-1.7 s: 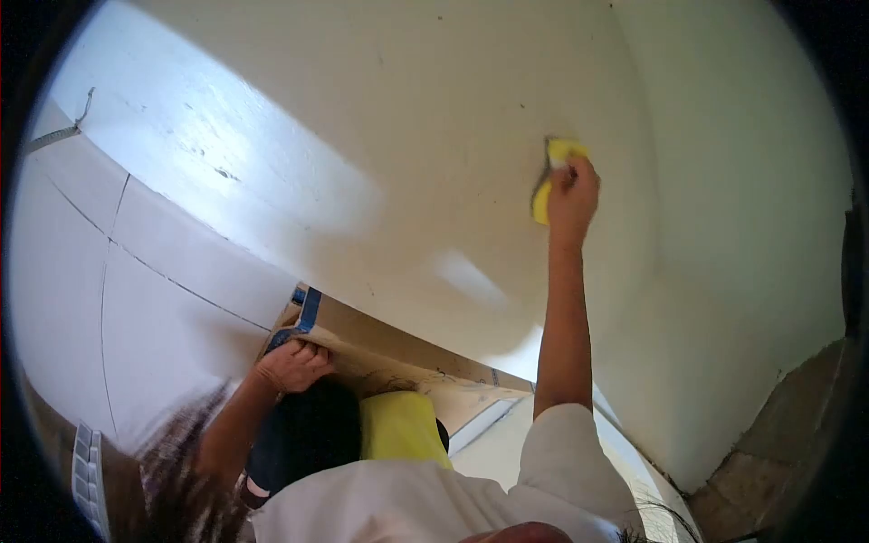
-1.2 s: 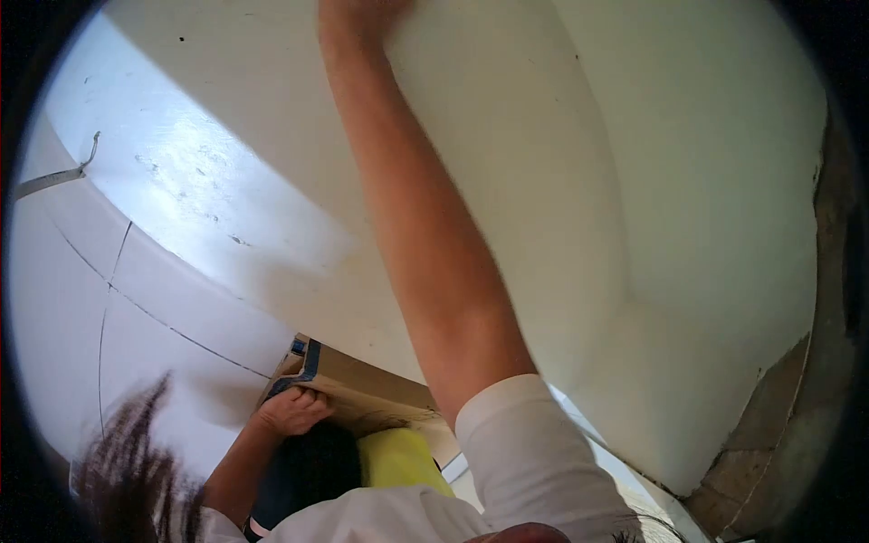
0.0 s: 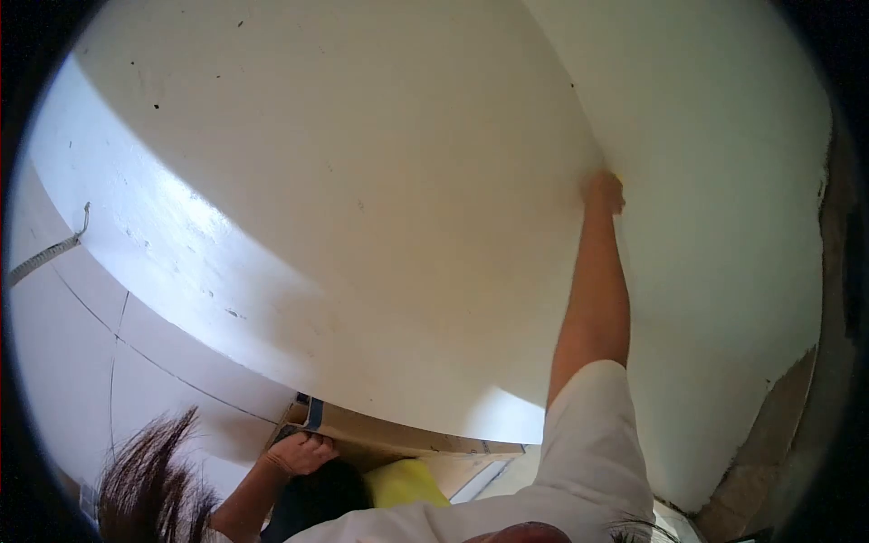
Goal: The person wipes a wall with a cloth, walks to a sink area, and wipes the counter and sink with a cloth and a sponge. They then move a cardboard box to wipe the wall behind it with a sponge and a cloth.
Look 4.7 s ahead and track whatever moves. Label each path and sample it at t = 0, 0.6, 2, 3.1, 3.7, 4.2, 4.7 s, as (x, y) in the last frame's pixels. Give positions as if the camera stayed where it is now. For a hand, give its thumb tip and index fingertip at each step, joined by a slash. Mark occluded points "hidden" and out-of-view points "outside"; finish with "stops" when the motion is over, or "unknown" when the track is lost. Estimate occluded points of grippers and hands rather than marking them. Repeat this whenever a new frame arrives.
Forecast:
yellow sponge with dark scouring side: (615, 182) (602, 162) outside (413, 215) (90, 224) (354, 375) (272, 353)
right hand: (591, 169)/(605, 179) (596, 152)/(603, 158) (529, 131)/(546, 105) (416, 277)/(413, 227) (112, 281)/(90, 274) (355, 413)/(334, 400) unknown

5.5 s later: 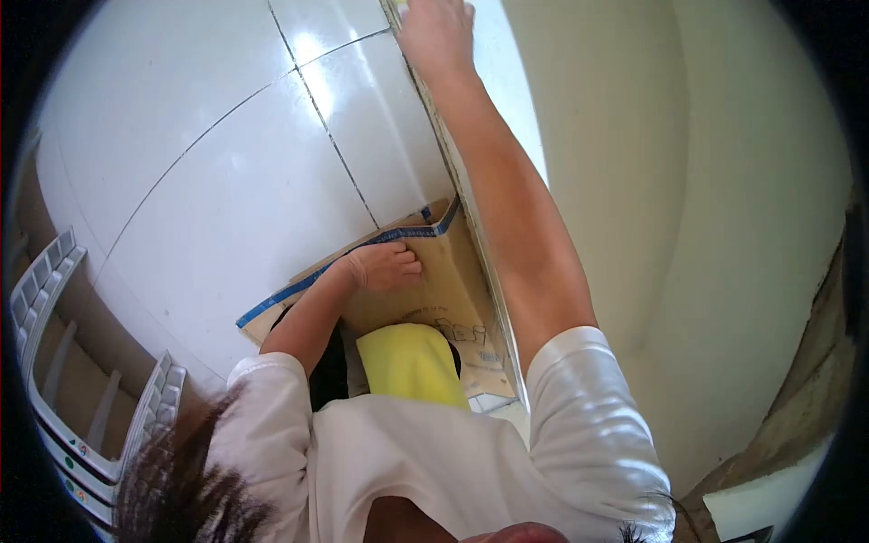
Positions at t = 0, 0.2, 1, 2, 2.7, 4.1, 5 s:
yellow sponge with dark scouring side: (406, 11) (505, 190) (481, 133) (531, 405) (546, 384) (537, 303) (498, 174)
right hand: (423, 21)/(417, 3) (494, 209)/(494, 191) (478, 170)/(496, 161) (534, 402)/(536, 401) (545, 388)/(550, 384) (530, 310)/(541, 291) (482, 178)/(481, 157)

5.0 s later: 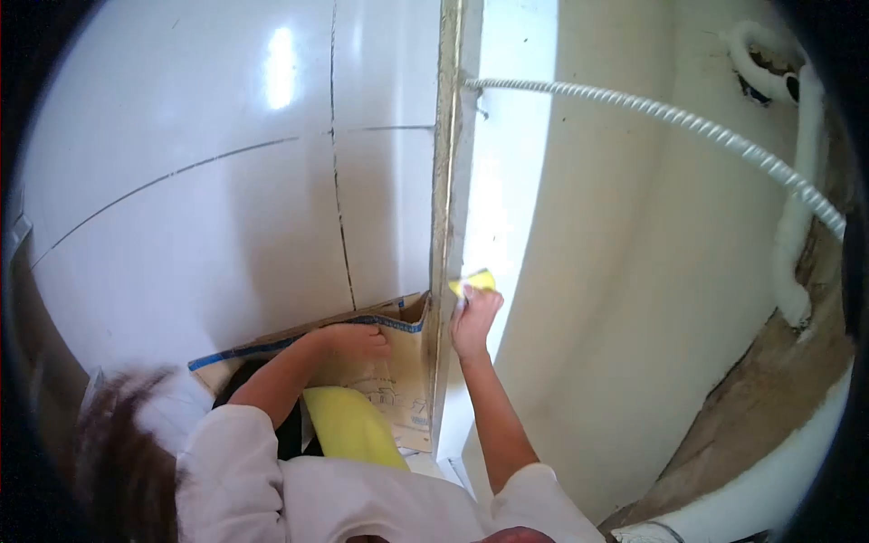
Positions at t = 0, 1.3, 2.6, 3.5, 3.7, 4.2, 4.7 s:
yellow sponge with dark scouring side: (474, 285) outside outside (652, 64) (598, 234) (662, 98) (653, 69)
left hand: (370, 352)/(376, 350) (280, 22)/outside (290, 21)/outside unknown
right hand: (465, 292)/(470, 276) outside (604, 14)/(611, 17) (656, 56)/(667, 62) (607, 216)/(613, 223) (672, 95)/(669, 89) (645, 59)/(650, 60)

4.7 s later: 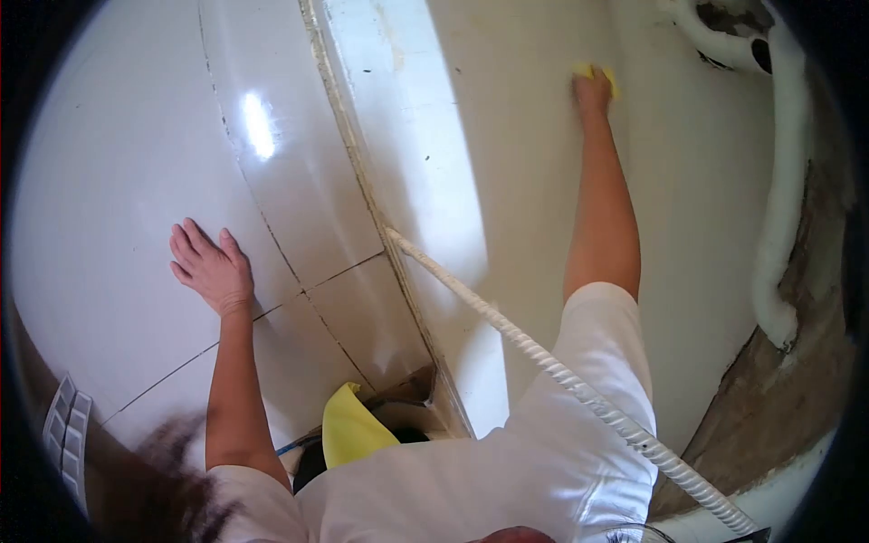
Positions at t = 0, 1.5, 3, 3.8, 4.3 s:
yellow sponge with dark scouring side: (593, 77) (571, 359) (463, 207) (488, 358) (520, 258)
right hand: (580, 70)/(587, 67) (565, 374)/(574, 363) (464, 237)/(454, 218) (481, 382)/(477, 369) (506, 280)/(523, 260)

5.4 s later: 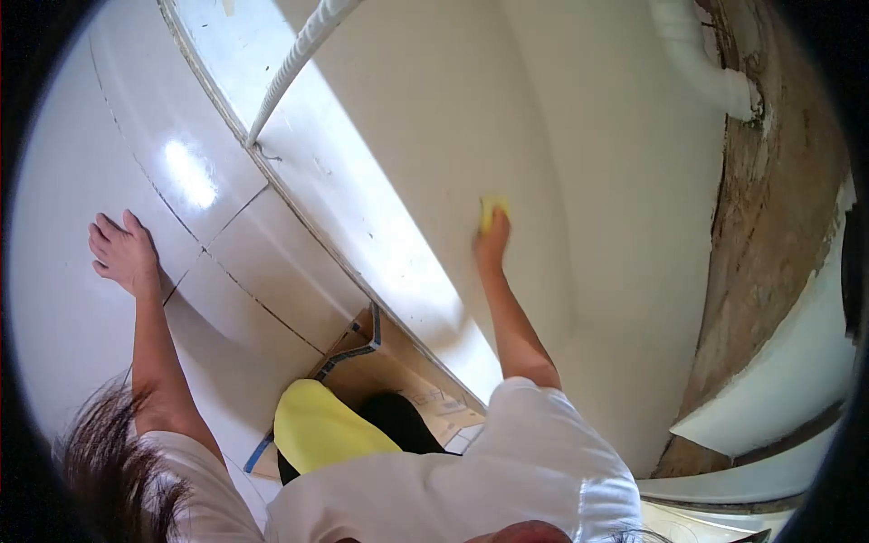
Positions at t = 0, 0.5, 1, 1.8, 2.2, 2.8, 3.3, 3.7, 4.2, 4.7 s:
yellow sponge with dark scouring side: (493, 212) (440, 115) (495, 98) (447, 307) (295, 130) (197, 0) (212, 30) (209, 38) (299, 92) (256, 31)
right hand: (484, 222)/(490, 202) (432, 132)/(433, 111) (483, 106)/(490, 86) (441, 329)/(440, 304) (319, 159)/(285, 144) (215, 16)/(192, 10) (213, 53)/(204, 40) (213, 63)/(198, 50) (295, 98)/(289, 96) (260, 51)/(251, 46)

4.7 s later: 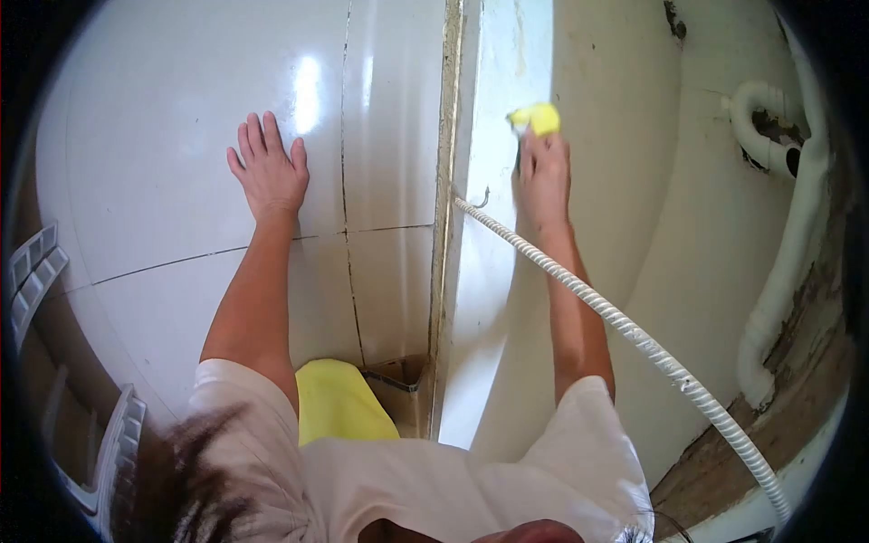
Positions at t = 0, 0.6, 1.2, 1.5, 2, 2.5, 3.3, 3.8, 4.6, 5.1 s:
yellow sponge with dark scouring side: (535, 121) (503, 107) (463, 287) (478, 230) (477, 278) (471, 384) (444, 483) (484, 412) (445, 485) (405, 508)
right hand: (526, 142)/(522, 128) (506, 132)/(492, 117) (456, 303)/(446, 287) (460, 263)/(462, 254) (453, 291)/(472, 280) (449, 393)/(467, 384) (442, 476)/(445, 477) (465, 420)/(472, 416) (445, 485)/(451, 485) (405, 509)/(406, 508)

